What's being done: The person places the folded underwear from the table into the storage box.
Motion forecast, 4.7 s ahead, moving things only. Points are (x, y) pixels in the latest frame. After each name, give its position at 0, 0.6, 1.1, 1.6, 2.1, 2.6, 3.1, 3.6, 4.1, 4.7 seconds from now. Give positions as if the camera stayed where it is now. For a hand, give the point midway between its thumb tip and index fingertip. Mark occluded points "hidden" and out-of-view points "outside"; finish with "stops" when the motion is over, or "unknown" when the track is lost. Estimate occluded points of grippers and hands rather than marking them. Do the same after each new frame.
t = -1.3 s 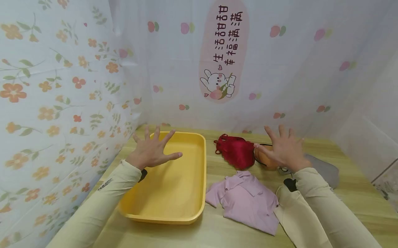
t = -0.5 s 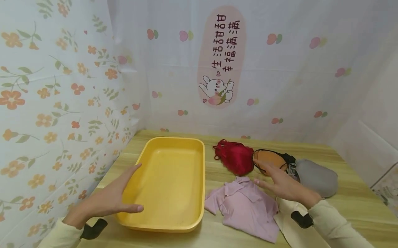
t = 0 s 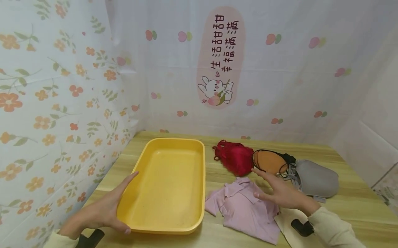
pink folded underwear: (244, 208) (244, 208) (244, 208) (241, 207) (240, 206) (242, 206) (243, 198) (236, 175) (233, 164) (221, 153)
right hand: (255, 182) (252, 202) (247, 206) (242, 206) (241, 204) (243, 200) (244, 192) (240, 169) (237, 155) (226, 146)

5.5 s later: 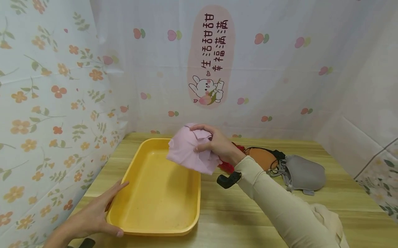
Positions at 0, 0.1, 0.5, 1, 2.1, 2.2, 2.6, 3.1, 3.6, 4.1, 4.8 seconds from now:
pink folded underwear: (191, 148) (188, 149) (175, 153) (167, 156) (157, 166) (157, 167) (157, 168) (157, 169) (161, 168) stops
right hand: (193, 140) (190, 140) (175, 142) (169, 145) (166, 156) (166, 158) (167, 159) (168, 160) (179, 152) (199, 136) (226, 144)

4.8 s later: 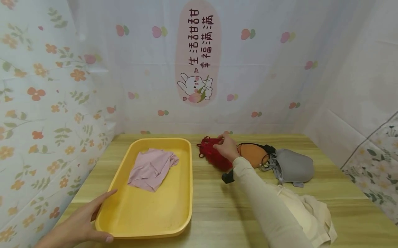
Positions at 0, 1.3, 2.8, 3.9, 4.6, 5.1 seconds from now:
red lace bra: (216, 152) (217, 153) (215, 151) (212, 145) (203, 133) (193, 123)
right hand: (217, 141) (221, 150) (224, 144) (219, 135) (209, 120) (200, 110)

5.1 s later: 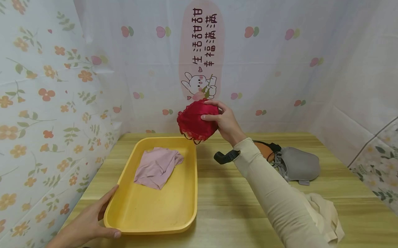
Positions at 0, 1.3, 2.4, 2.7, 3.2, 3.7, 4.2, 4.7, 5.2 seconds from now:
red lace bra: (198, 121) (167, 140) (159, 155) (159, 159) stops
right hand: (204, 109) (171, 127) (164, 145) (166, 152) (165, 158) (166, 156) (173, 148) (189, 150) (201, 150)

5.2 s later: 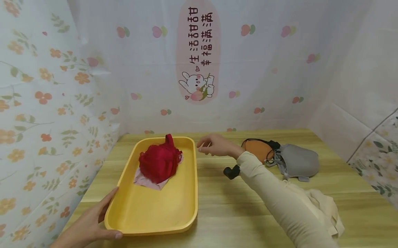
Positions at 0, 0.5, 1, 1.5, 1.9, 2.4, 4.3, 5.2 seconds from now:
gray folded bra: (298, 161) (298, 161) (298, 161) (298, 161) (296, 161) (298, 161) (303, 153) (288, 137)
right hand: (200, 150) (234, 147) (266, 146) (294, 148) (309, 154) (310, 154) (313, 142) (299, 125)

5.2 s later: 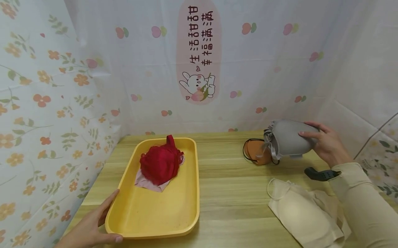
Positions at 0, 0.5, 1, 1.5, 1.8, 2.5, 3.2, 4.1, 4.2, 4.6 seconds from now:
gray folded bra: (292, 138) (277, 136) (262, 140) (240, 151) (228, 158) (200, 167) (178, 184) (161, 200) (160, 201) (154, 204)
right hand: (303, 125) (288, 123) (271, 125) (249, 133) (237, 140) (211, 148) (183, 165) (169, 185) (168, 187) (165, 192)

